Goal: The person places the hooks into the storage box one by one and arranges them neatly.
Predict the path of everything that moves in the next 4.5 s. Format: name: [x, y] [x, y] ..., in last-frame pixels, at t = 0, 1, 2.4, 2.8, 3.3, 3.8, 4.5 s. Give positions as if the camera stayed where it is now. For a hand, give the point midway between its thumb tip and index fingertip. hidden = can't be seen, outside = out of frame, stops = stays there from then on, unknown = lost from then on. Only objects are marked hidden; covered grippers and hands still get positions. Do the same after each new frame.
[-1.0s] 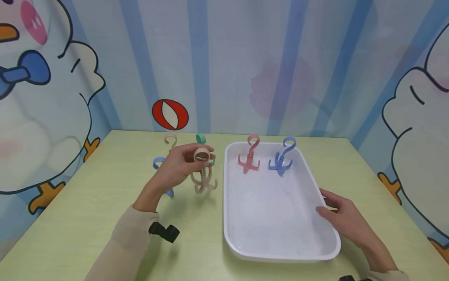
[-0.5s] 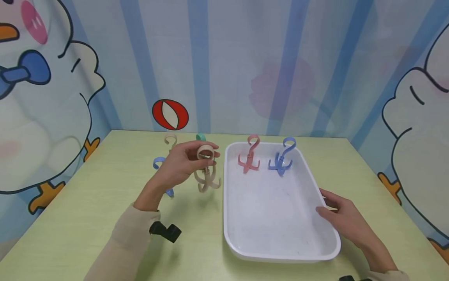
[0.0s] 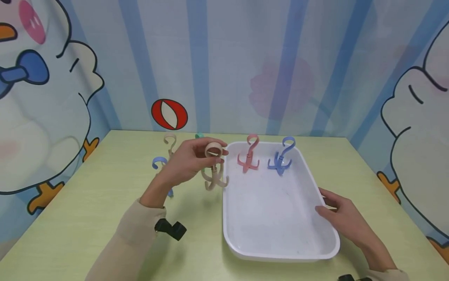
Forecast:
beige plastic hook: [215, 169] [235, 169] [251, 173] [255, 172] [259, 172] [265, 171] [273, 172]
left hand: [223, 153] [243, 153] [259, 157] [263, 156] [267, 156] [273, 155] [280, 156]

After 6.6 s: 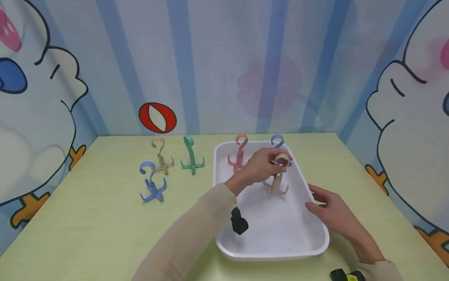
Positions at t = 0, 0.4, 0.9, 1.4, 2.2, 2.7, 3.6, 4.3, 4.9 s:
left hand: [284, 164] [287, 165] [288, 164] [290, 164] [286, 164] [268, 154] [228, 148] [211, 156] [204, 158]

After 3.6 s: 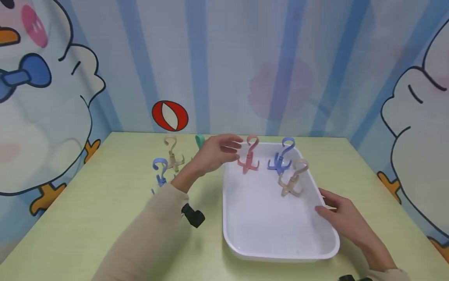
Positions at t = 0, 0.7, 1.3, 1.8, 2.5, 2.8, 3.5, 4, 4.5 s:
left hand: [240, 148] [222, 155] [216, 157] [208, 155] [196, 149] [188, 146] [174, 143] [173, 152] [174, 158]

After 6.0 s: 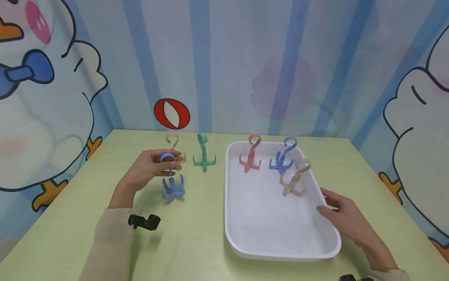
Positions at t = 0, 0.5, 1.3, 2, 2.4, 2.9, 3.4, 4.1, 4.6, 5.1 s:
blue plastic hook: [171, 178] [174, 176] [184, 171] [193, 167] [197, 167] [204, 165] [212, 163] [227, 164] [236, 165] [243, 168]
left hand: [183, 159] [185, 156] [195, 151] [204, 148] [207, 147] [213, 146] [220, 145] [231, 145] [242, 149] [251, 153]

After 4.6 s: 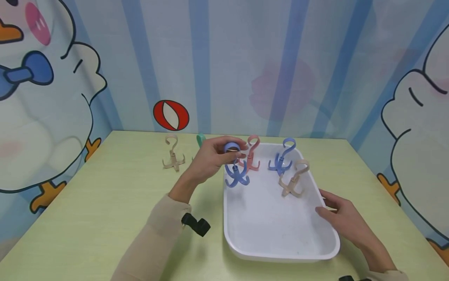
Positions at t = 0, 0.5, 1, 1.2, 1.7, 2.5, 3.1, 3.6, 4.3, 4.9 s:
blue plastic hook: [235, 166] [242, 169] [245, 171] [246, 172] [250, 172] [251, 173] [251, 177] stops
left hand: [241, 150] [250, 154] [256, 157] [256, 157] [261, 157] [263, 160] [261, 163] [260, 163] [257, 161] [246, 156]

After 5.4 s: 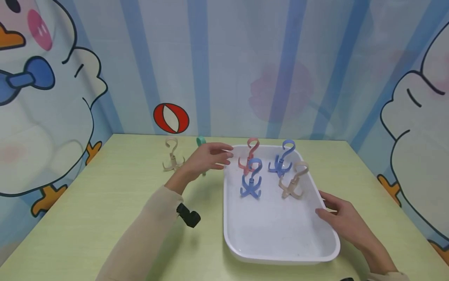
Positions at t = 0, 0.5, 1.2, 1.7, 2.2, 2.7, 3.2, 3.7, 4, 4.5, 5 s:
green plastic hook: [201, 143] [201, 143] [201, 143] [201, 143] [201, 143] [204, 157] [204, 158] [207, 162] [207, 163] [201, 164] [203, 165]
left hand: [231, 152] [210, 139] [195, 135] [196, 138] [199, 138] [201, 140] [205, 141] [209, 143] [208, 142] [204, 139] [205, 140]

